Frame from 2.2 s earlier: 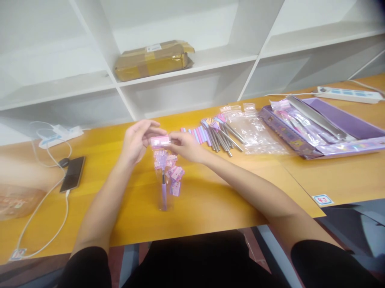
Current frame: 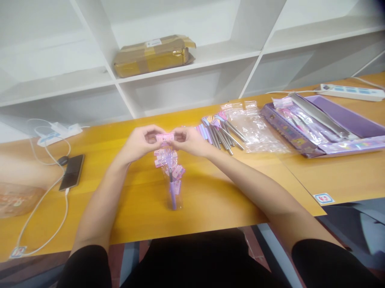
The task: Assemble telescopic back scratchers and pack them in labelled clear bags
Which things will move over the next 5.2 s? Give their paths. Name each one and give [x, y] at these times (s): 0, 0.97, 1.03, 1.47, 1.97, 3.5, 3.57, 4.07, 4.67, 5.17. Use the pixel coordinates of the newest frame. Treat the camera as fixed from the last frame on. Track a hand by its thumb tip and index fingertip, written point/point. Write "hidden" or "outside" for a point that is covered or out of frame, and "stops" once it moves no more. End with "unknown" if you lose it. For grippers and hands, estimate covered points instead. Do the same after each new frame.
purple handle grip: hidden hidden hidden hidden [178, 138] [178, 138] [178, 138] [176, 136] [166, 120] [147, 124]
telescopic metal rod with purple claw: hidden hidden hidden hidden hidden hidden hidden [220, 126] [223, 100] [221, 94]
left hand: [165, 144]/[166, 136] [165, 143]/[166, 135] [165, 143]/[166, 135] [166, 144]/[166, 136] [159, 142]/[160, 136] [138, 138]/[142, 137] [142, 137]/[145, 136] [179, 139]/[177, 143] [165, 125]/[165, 132] [143, 131]/[154, 125]
right hand: [164, 143]/[169, 144] [168, 143]/[171, 143] [169, 143]/[171, 142] [169, 141]/[171, 142] [163, 180]/[170, 176] [252, 119]/[254, 122] [247, 123]/[249, 126] [222, 132]/[225, 133] [219, 97]/[228, 81] [228, 68]/[244, 45]

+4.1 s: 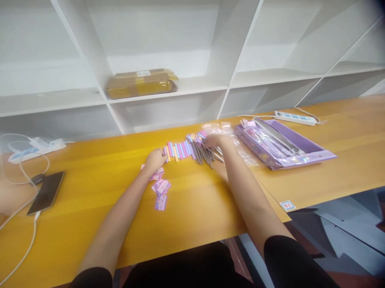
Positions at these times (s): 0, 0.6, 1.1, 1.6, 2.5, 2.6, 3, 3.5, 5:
purple handle grip: [164, 153] [155, 139] [136, 143] [140, 146] [123, 140] [123, 141] [126, 143] [138, 146] [145, 149]
telescopic metal rod with purple claw: [203, 144] [203, 123] [196, 121] [192, 125] [173, 129] [172, 130] [173, 133] [171, 138] [167, 144]
left hand: [167, 156]/[165, 160] [153, 143]/[153, 150] [131, 150]/[142, 144] [135, 150]/[146, 147] [117, 144]/[127, 138] [116, 144]/[128, 139] [118, 146]/[131, 142] [130, 151]/[145, 144] [138, 155]/[151, 148]
right hand: [205, 149]/[208, 150] [199, 121]/[206, 109] [198, 105]/[210, 90] [184, 115]/[198, 94] [187, 129]/[192, 124] [187, 130]/[190, 126] [187, 133]/[188, 129] [179, 139]/[179, 134] [170, 147]/[170, 143]

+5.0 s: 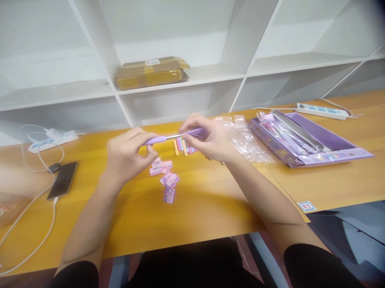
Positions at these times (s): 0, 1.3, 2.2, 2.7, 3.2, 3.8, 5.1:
purple handle grip: [155, 140] [157, 141] [151, 143] [122, 151] [120, 153] [118, 151] [115, 149]
telescopic metal rod with purple claw: [179, 135] [177, 137] [172, 138] [163, 144] stops
left hand: [147, 146]/[161, 139] [149, 146]/[162, 140] [152, 145]/[159, 142] [157, 147]/[162, 147] [157, 148]/[160, 151] [153, 148]/[153, 154] [152, 148]/[148, 153]
right hand: [182, 138]/[182, 134] [181, 139]/[179, 137] [178, 140]/[175, 141] [172, 147]/[169, 147] [170, 146]/[170, 147] [176, 142]/[170, 145] [185, 136]/[173, 141]

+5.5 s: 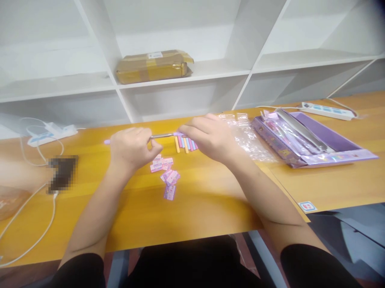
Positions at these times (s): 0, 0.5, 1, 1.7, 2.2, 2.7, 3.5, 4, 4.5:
purple handle grip: [109, 142] [91, 135] [90, 134] [88, 133] [87, 134] [83, 131] [53, 126] [42, 125] [39, 127]
telescopic metal rod with purple claw: [161, 136] [162, 130] [162, 130] [161, 128] [160, 128] [155, 129] [153, 117] [158, 112] [168, 107]
left hand: [149, 144]/[141, 147] [134, 139]/[126, 142] [132, 137]/[125, 140] [130, 137]/[122, 140] [132, 135]/[123, 140] [133, 137]/[128, 138] [104, 129]/[98, 131] [93, 127]/[86, 129] [86, 126]/[80, 128]
right hand: [191, 129]/[179, 133] [206, 121]/[199, 122] [205, 122]/[196, 123] [207, 121]/[199, 122] [208, 121]/[198, 122] [198, 125]/[189, 125] [226, 108]/[219, 105] [253, 93]/[241, 95] [268, 90]/[262, 86]

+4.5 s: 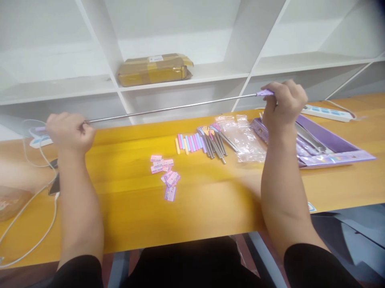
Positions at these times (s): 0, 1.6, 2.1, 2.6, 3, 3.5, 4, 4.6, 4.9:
purple handle grip: [43, 129] hidden hidden hidden [76, 123] [82, 123] [101, 123] [104, 123] [112, 124]
telescopic metal rod with purple claw: [168, 109] [178, 105] [179, 105] [177, 105] [178, 106] [179, 107] [179, 109] [181, 109] [183, 110]
right hand: [266, 92]/[260, 88] [267, 98]/[261, 90] [267, 98]/[260, 91] [263, 99]/[257, 91] [265, 99]/[257, 90] [259, 99]/[251, 92] [243, 102]/[237, 95] [239, 99]/[238, 94] [235, 100]/[232, 92]

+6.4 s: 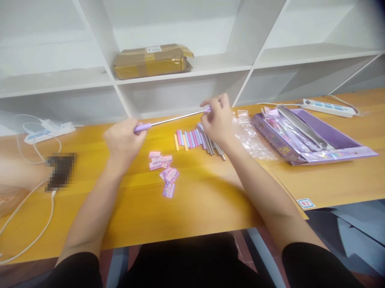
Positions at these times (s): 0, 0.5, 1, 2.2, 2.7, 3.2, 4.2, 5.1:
purple handle grip: [142, 128] [143, 129] [142, 129] [158, 134] [157, 133] hidden hidden hidden
telescopic metal rod with purple claw: [181, 117] [181, 119] [181, 118] [176, 130] [176, 129] [172, 134] [171, 137] [171, 131]
left hand: [138, 128]/[134, 135] [142, 129]/[138, 136] [142, 129]/[137, 136] [154, 136]/[152, 141] [154, 135]/[152, 141] [165, 136]/[158, 140] [169, 139]/[164, 141] [161, 132]/[156, 135]
right hand: [206, 113]/[201, 105] [202, 116]/[198, 108] [204, 115]/[198, 107] [183, 130]/[178, 126] [183, 130]/[180, 127] [179, 132]/[182, 132] [174, 139]/[174, 138] [180, 132]/[179, 129]

